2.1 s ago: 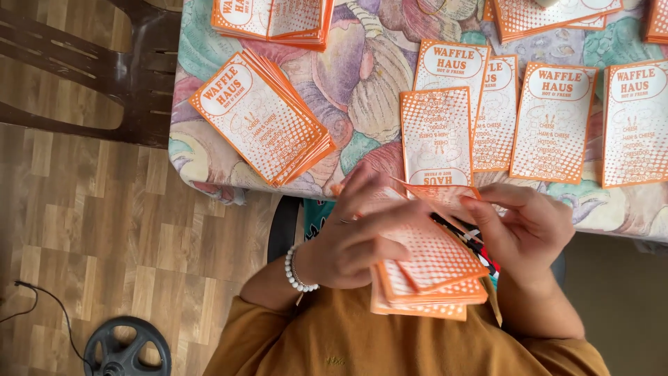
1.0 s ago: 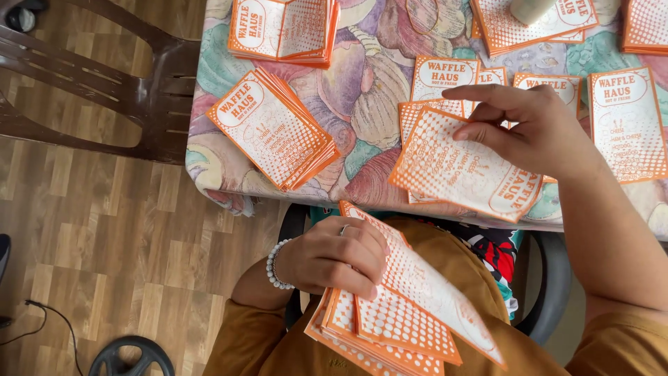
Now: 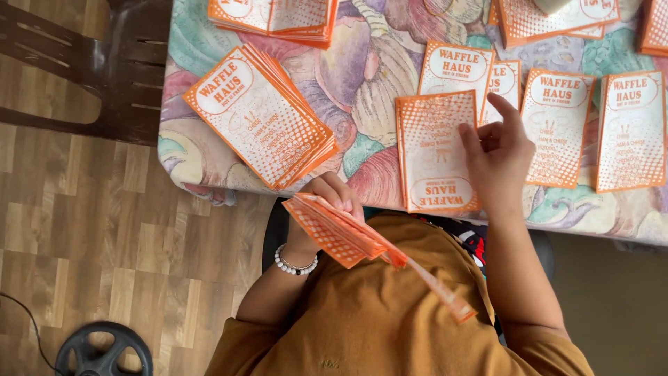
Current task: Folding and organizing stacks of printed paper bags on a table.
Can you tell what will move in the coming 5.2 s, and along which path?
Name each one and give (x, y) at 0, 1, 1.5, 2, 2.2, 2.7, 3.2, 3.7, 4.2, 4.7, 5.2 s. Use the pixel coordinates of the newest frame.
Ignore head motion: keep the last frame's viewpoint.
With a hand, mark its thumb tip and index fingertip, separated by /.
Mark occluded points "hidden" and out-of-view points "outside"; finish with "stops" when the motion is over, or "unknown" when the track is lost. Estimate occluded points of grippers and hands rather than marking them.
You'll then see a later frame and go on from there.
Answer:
bundle of orange and white paper bags: (339, 230) (326, 209) (370, 203) (383, 210) (391, 233) (404, 231) (391, 258) (423, 272) (410, 217) (429, 235) (414, 246)
Waffle Haus paper bag: (438, 151) (456, 178) (456, 178) (456, 178) (456, 178) (456, 178) (456, 178) (456, 178) hidden hidden hidden
Waffle Haus paper bag: (433, 284) (469, 134) (472, 139) stops
Waffle Haus paper bag: hidden hidden hidden hidden hidden hidden (456, 234) (478, 253) (467, 223) (492, 228) (514, 203)
left hand: (325, 231)/(340, 211) (316, 196)/(314, 202) (357, 195)/(350, 186) (366, 197)/(362, 178) (373, 213)/(373, 193) (393, 217)/(394, 196) (393, 229)/(393, 219) (396, 230)/(403, 222) (400, 200)/(400, 181) (414, 220)/(418, 204) (403, 225)/(409, 213)
right hand: (467, 128)/(490, 98) (486, 156)/(507, 132) (433, 216)/(433, 196) (439, 224)/(448, 193) (459, 246)/(445, 217) (443, 267)/(455, 257) (453, 242)/(481, 208) (470, 277)/(530, 236) (443, 213)/(505, 203) (479, 201)/(612, 221) (519, 218)/(612, 221)

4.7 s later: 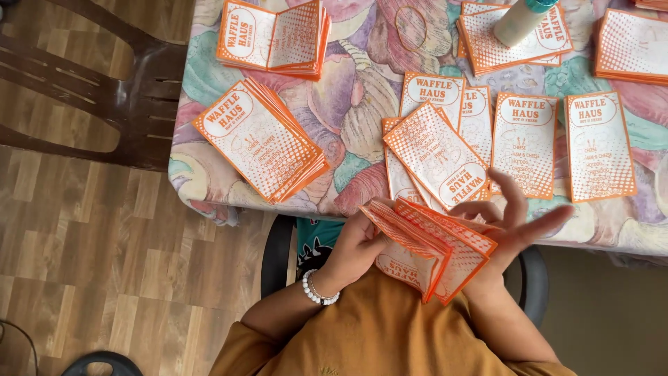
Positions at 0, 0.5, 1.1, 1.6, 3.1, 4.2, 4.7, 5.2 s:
bundle of orange and white paper bags: (412, 240) (399, 252) (381, 253) (375, 250) (363, 248) (408, 265) (415, 295) (416, 296)
Waffle Haus paper bag: (464, 230) (468, 199) (481, 180) (486, 171) (403, 122) stops
Waffle Haus paper bag: (454, 256) (446, 252) (422, 255) (407, 249) (436, 250) (405, 137) stops
Waffle Haus paper bag: hidden hidden hidden hidden hidden (440, 248) (440, 268) (473, 223)
left hand: (399, 228)/(403, 213) (389, 232)/(395, 222) (375, 228)/(388, 207) (364, 226)/(374, 214) (358, 233)/(358, 228) (385, 261)/(378, 234) (377, 263)/(385, 275) (378, 270)/(375, 280)
right hand: (457, 209)/(563, 217) (482, 216)/(544, 207) (485, 205)/(473, 204) (502, 194)/(508, 175) (435, 265)/(454, 257) (423, 262)/(470, 192) (434, 267)/(484, 192) (463, 224)/(508, 141)

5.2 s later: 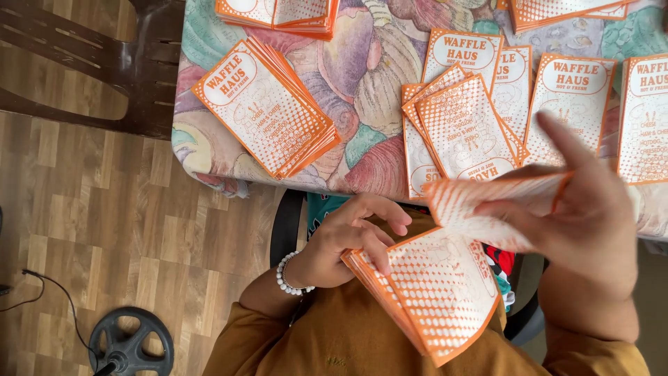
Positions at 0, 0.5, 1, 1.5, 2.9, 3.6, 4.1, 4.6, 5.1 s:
bundle of orange and white paper bags: (428, 292) (389, 298) (382, 226) (344, 225) (394, 294) (380, 298) (374, 294) (377, 295) (403, 274)
Waffle Haus paper bag: (496, 209) (499, 161) (495, 116) stops
Waffle Haus paper bag: hidden hidden hidden (433, 222) (447, 237) (474, 135) (512, 131) (527, 127) (455, 143)
Waffle Haus paper bag: hidden hidden hidden hidden hidden (419, 271) (414, 269) (421, 267) (427, 229)
left hand: (387, 262)/(384, 273) (345, 254)/(352, 264) (360, 207)/(350, 206) (329, 219)/(321, 211) (344, 282)/(378, 286) (315, 297)/(348, 313) (310, 291)/(342, 308) (308, 293)/(339, 303) (347, 267)/(386, 274)
right hand: (486, 214)/(549, 120) (493, 135)/(561, 57) (444, 246)/(436, 217) (463, 212)/(468, 192) (471, 224)/(480, 220) (453, 173)/(530, 117) (494, 164)/(537, 131) (519, 162)/(549, 141) (473, 287)/(520, 184)

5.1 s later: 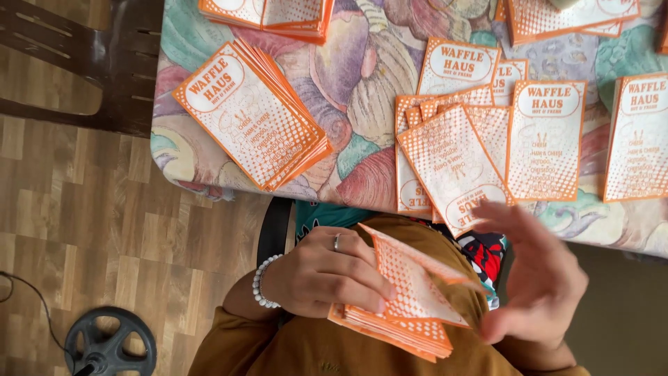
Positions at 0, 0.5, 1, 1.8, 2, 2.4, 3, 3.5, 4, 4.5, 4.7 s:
bundle of orange and white paper bags: (402, 308) (398, 339) (385, 261) (387, 223) (397, 210) (437, 211) (452, 237) (453, 238) (443, 227) (430, 217) (426, 216)
Waffle Haus paper bag: (428, 261) (466, 262) (485, 250) (483, 261) (437, 262) (450, 283) (449, 290) (455, 292) (462, 298) (469, 278) (469, 282)
left hand: (344, 301)/(383, 305) (339, 316)/(377, 322) (348, 235)/(364, 235) (374, 203)/(385, 214) (395, 219)/(409, 201) (413, 254)/(434, 212) (418, 262)/(428, 260) (417, 260)/(424, 257) (408, 242)/(412, 245) (400, 235)/(402, 234) (395, 235)/(399, 236)
right hand: (469, 313)/(519, 209) (467, 246)/(489, 177) (507, 208)/(528, 169) (485, 229)/(537, 195) (456, 227)/(485, 212) (474, 244)/(426, 242) (468, 291)/(462, 285) (481, 302)/(472, 299) (496, 316)/(483, 312) (512, 296)/(509, 287) (516, 305)/(510, 294)

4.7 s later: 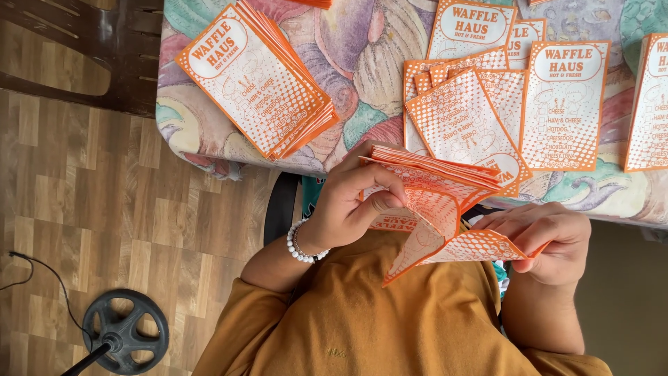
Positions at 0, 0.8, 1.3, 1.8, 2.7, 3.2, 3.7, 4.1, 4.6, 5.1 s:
bundle of orange and white paper bags: (430, 174) (429, 172) (430, 176) (430, 173) (421, 168) (396, 243) (398, 271) (398, 273) (392, 272) (392, 268)
Waffle Haus paper bag: (475, 248) (478, 229) (481, 226) (480, 226) (476, 223) (495, 277) (500, 300) (503, 304) (503, 302) (502, 297)
left hand: (398, 194)/(402, 197) (398, 191)/(400, 195) (396, 197)/(401, 198) (397, 194)/(400, 195) (389, 186)/(392, 192) (359, 265)/(364, 239) (356, 278)/(367, 277) (354, 284)/(366, 281) (354, 280)/(361, 275) (352, 272)/(358, 267)
right hand: (524, 268)/(519, 259) (528, 230)/(520, 228) (527, 223)/(518, 221) (528, 223)/(519, 220) (524, 219)/(509, 218) (536, 290)/(519, 285) (543, 304)/(531, 309) (542, 306)/(534, 310) (540, 300)/(536, 304) (538, 296)/(537, 300)

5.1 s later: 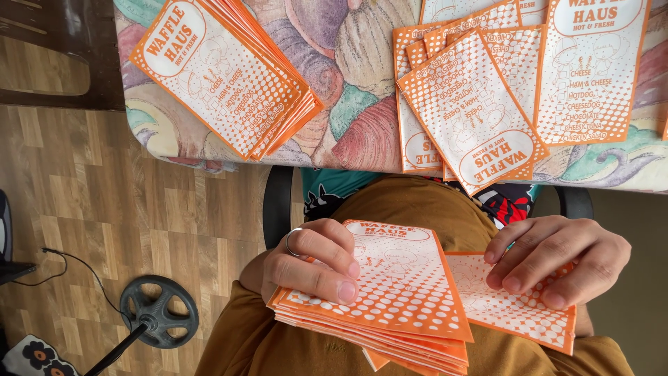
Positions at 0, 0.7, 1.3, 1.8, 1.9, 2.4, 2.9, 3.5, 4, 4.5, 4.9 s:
bundle of orange and white paper bags: (381, 289) (334, 265) (299, 191) (425, 170) (424, 166) (416, 218) (416, 215) (398, 238) (401, 232) stops
Waffle Haus paper bag: (511, 300) (501, 273) (625, 286) (470, 287) (444, 259) (466, 214) (537, 217) (458, 162) (458, 153) (446, 148) (444, 140)
left hand: (337, 298)/(344, 290) (249, 258)/(287, 251) (258, 198)/(251, 199) (390, 165)/(397, 161) (410, 179)/(415, 158) (403, 190)/(413, 175) (394, 168)/(408, 163) (401, 171)/(406, 174) (408, 170)/(405, 180) (408, 169)/(405, 187) (404, 167)/(399, 190)
right hand: (552, 299)/(551, 304) (575, 259)/(561, 265) outside (476, 223)/(480, 222) (445, 201)/(456, 194) (514, 167)/(531, 170) (559, 291)/(570, 275) (436, 257)/(445, 235) (415, 195)/(415, 189) (411, 191)/(410, 190) (412, 190)/(415, 193)

